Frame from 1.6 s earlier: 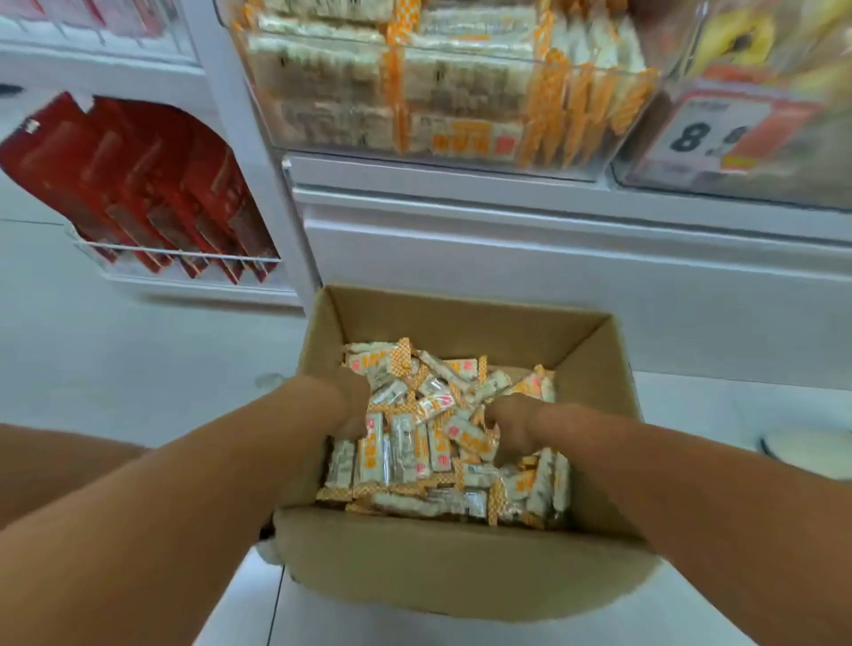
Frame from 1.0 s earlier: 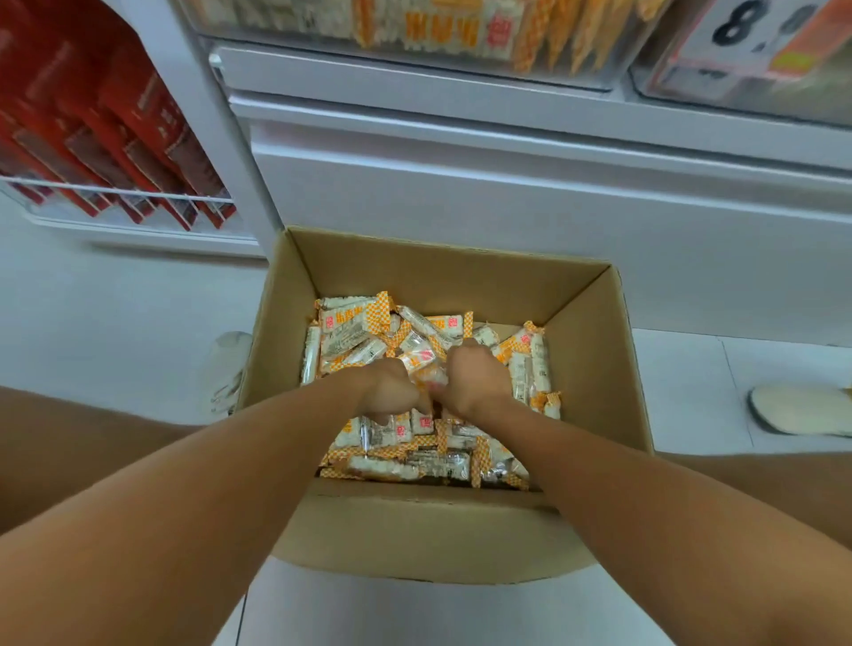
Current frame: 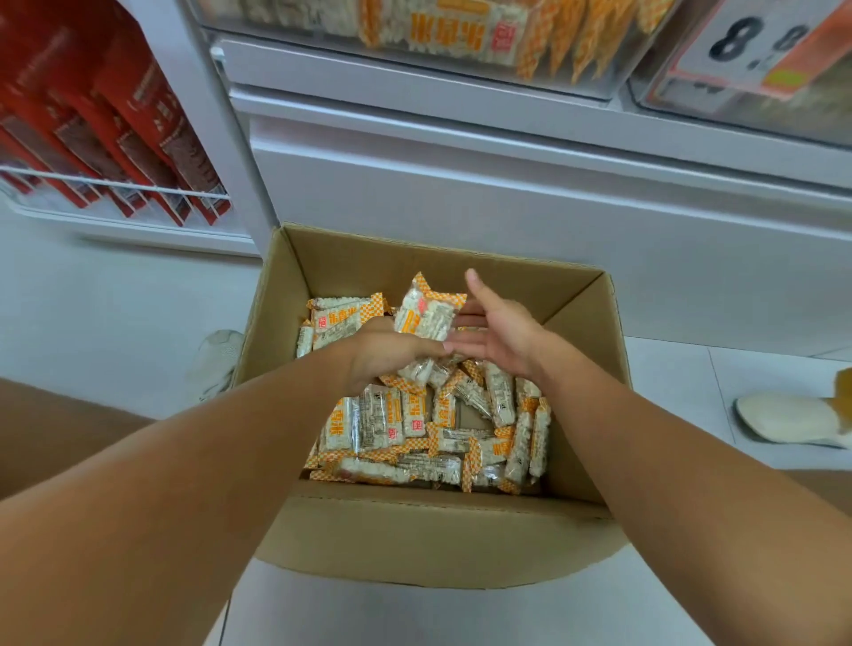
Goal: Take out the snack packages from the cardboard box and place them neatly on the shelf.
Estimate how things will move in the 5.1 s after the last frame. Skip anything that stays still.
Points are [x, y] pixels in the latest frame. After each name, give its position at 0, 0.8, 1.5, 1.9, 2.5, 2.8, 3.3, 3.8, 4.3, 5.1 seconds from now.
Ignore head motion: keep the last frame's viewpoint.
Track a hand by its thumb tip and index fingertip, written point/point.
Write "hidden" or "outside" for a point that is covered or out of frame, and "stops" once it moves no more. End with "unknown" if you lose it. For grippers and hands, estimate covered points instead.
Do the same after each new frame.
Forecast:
first bunch of orange-and-white snack bars: [426, 321] [434, 305] outside outside outside outside outside outside outside outside
left hand: [456, 348]/[393, 329] [442, 314]/[453, 319] outside outside outside outside outside outside outside outside
right hand: [461, 288]/[454, 315] [464, 286]/[450, 262] outside outside outside outside outside outside outside outside

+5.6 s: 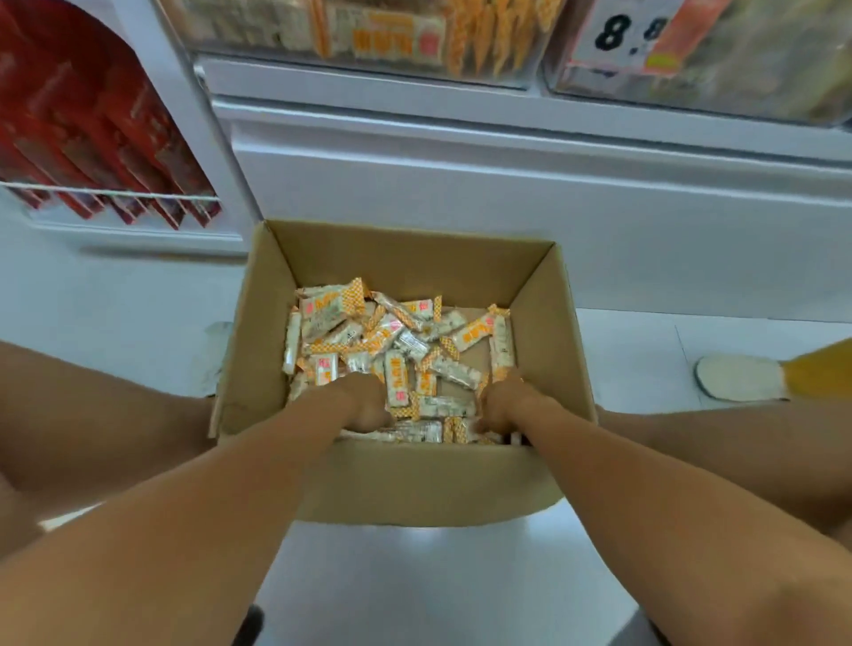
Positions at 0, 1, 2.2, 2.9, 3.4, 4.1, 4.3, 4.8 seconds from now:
second bunch of orange-and-white snack bars: hidden [402, 382] [379, 361] [394, 331] [395, 2] outside outside outside
left hand: [396, 417]/[367, 420] [393, 372]/[396, 380] [402, 349]/[373, 352] [426, 324]/[431, 329] outside outside outside outside
right hand: [467, 419]/[490, 412] [415, 407]/[437, 408] [443, 410]/[463, 397] [410, 301]/[413, 295] [453, 4]/outside outside outside outside

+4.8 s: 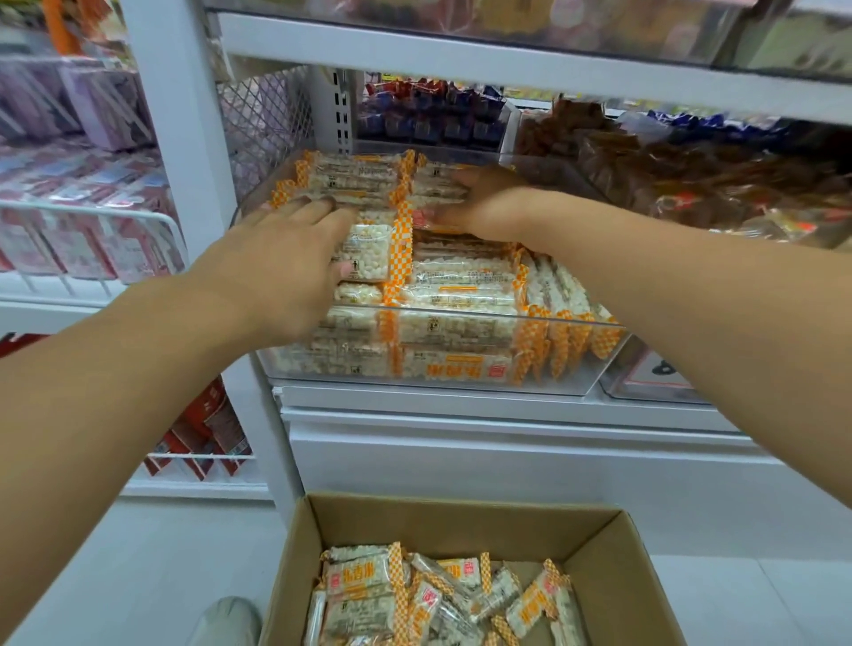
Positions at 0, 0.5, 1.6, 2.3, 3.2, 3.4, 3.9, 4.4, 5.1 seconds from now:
third bunch of orange-and-white snack bars: hidden hidden hidden outside outside outside outside [506, 468] [470, 219]
left hand: [345, 260]/[347, 212] [339, 250]/[351, 190] outside outside [470, 637]/[406, 640] [464, 640]/outside outside [608, 530]/[579, 523] [316, 266]/[358, 202]
right hand: [421, 209]/[453, 168] [434, 202]/[447, 170] outside/[507, 634] [511, 622]/[524, 624] outside outside outside [601, 500]/[514, 397] [491, 216]/[504, 165]

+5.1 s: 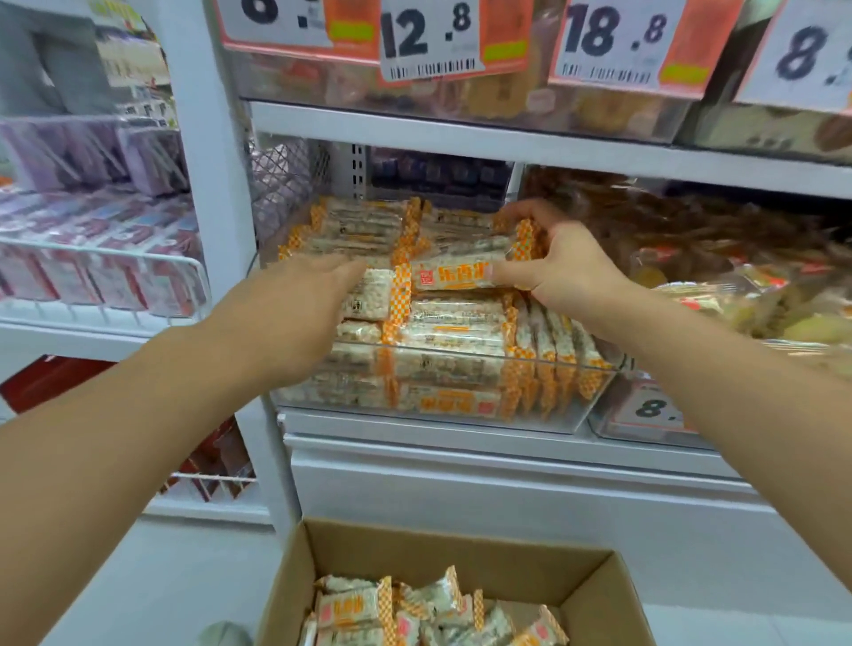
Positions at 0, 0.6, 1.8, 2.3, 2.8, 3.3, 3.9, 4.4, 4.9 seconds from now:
left hand: [322, 305]/[363, 249] [320, 300]/[358, 250] [392, 290]/[393, 261] outside outside outside outside outside outside
right hand: [482, 263]/[495, 218] [461, 270]/[464, 233] [466, 255]/[472, 244] outside outside outside outside outside outside

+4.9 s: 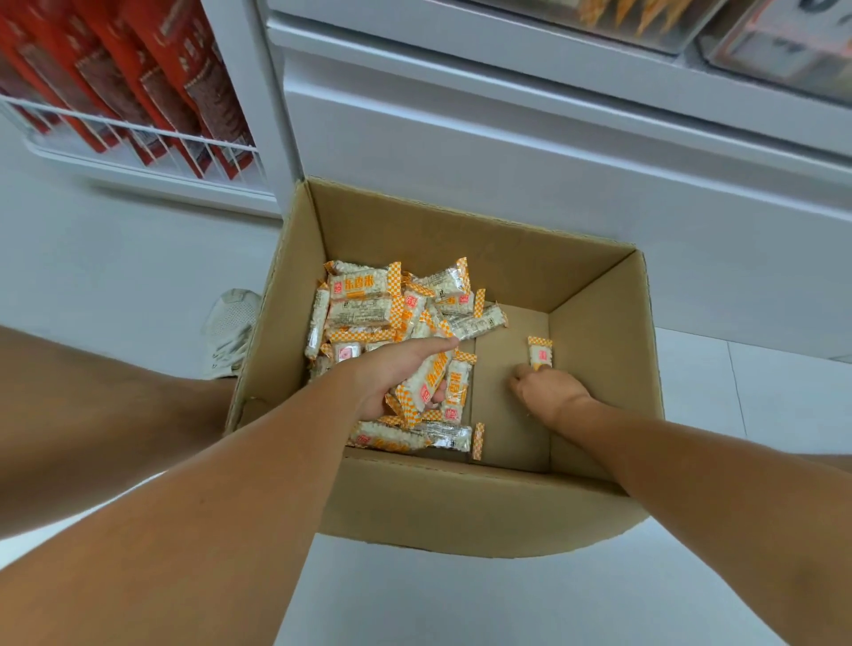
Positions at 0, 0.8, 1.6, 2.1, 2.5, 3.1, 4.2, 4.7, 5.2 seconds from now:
fourth bunch of orange-and-white snack bars: [422, 369] outside outside outside outside outside outside outside hidden
left hand: [462, 342]/[453, 354] outside outside outside outside outside outside [389, 325]/[369, 303] [390, 384]/[337, 363]
right hand: [540, 384]/[522, 378] outside outside outside outside outside outside [486, 391]/[497, 365] [420, 364]/[443, 372]

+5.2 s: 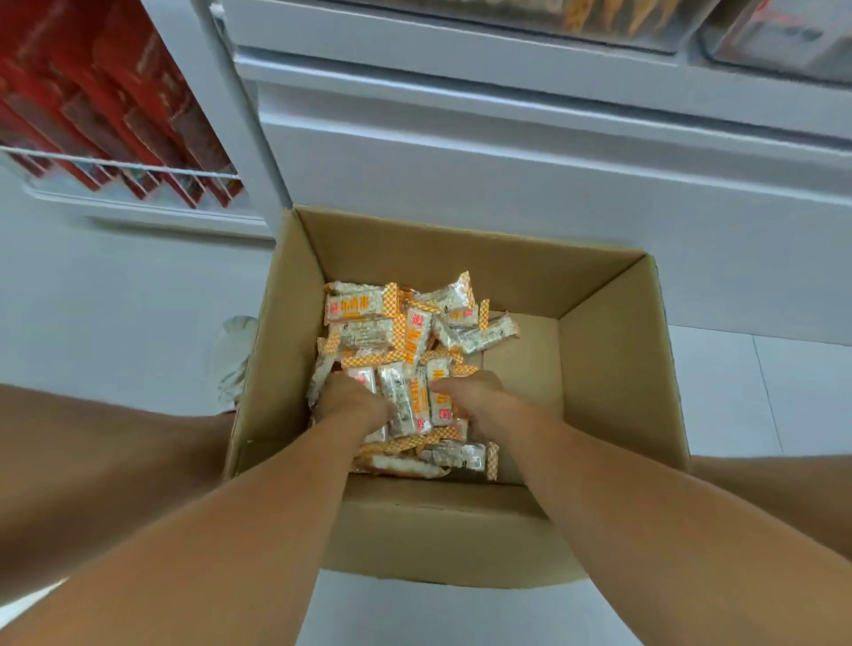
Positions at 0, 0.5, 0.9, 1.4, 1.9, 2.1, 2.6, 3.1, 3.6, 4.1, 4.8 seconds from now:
fifth bunch of orange-and-white snack bars: hidden [388, 359] [428, 361] [383, 381] [386, 388] [392, 392] [383, 377] [404, 373] [392, 377] [441, 350] outside
left hand: [396, 408]/[342, 387] [413, 355]/[379, 362] [442, 350]/[434, 355] [400, 368]/[385, 367] [401, 374]/[404, 376] [400, 372]/[408, 374] [420, 377]/[367, 365] [438, 366]/[410, 370] [426, 366]/[362, 361] [463, 320]/[459, 341] unknown
right hand: [425, 384]/[450, 389] [473, 389]/[489, 393] [459, 309]/[448, 332] [404, 404]/[427, 389] [409, 408]/[431, 390] [416, 386]/[423, 381] [450, 388]/[483, 375] [426, 393]/[449, 382] [455, 381]/[470, 380] [459, 360]/[481, 341] outside

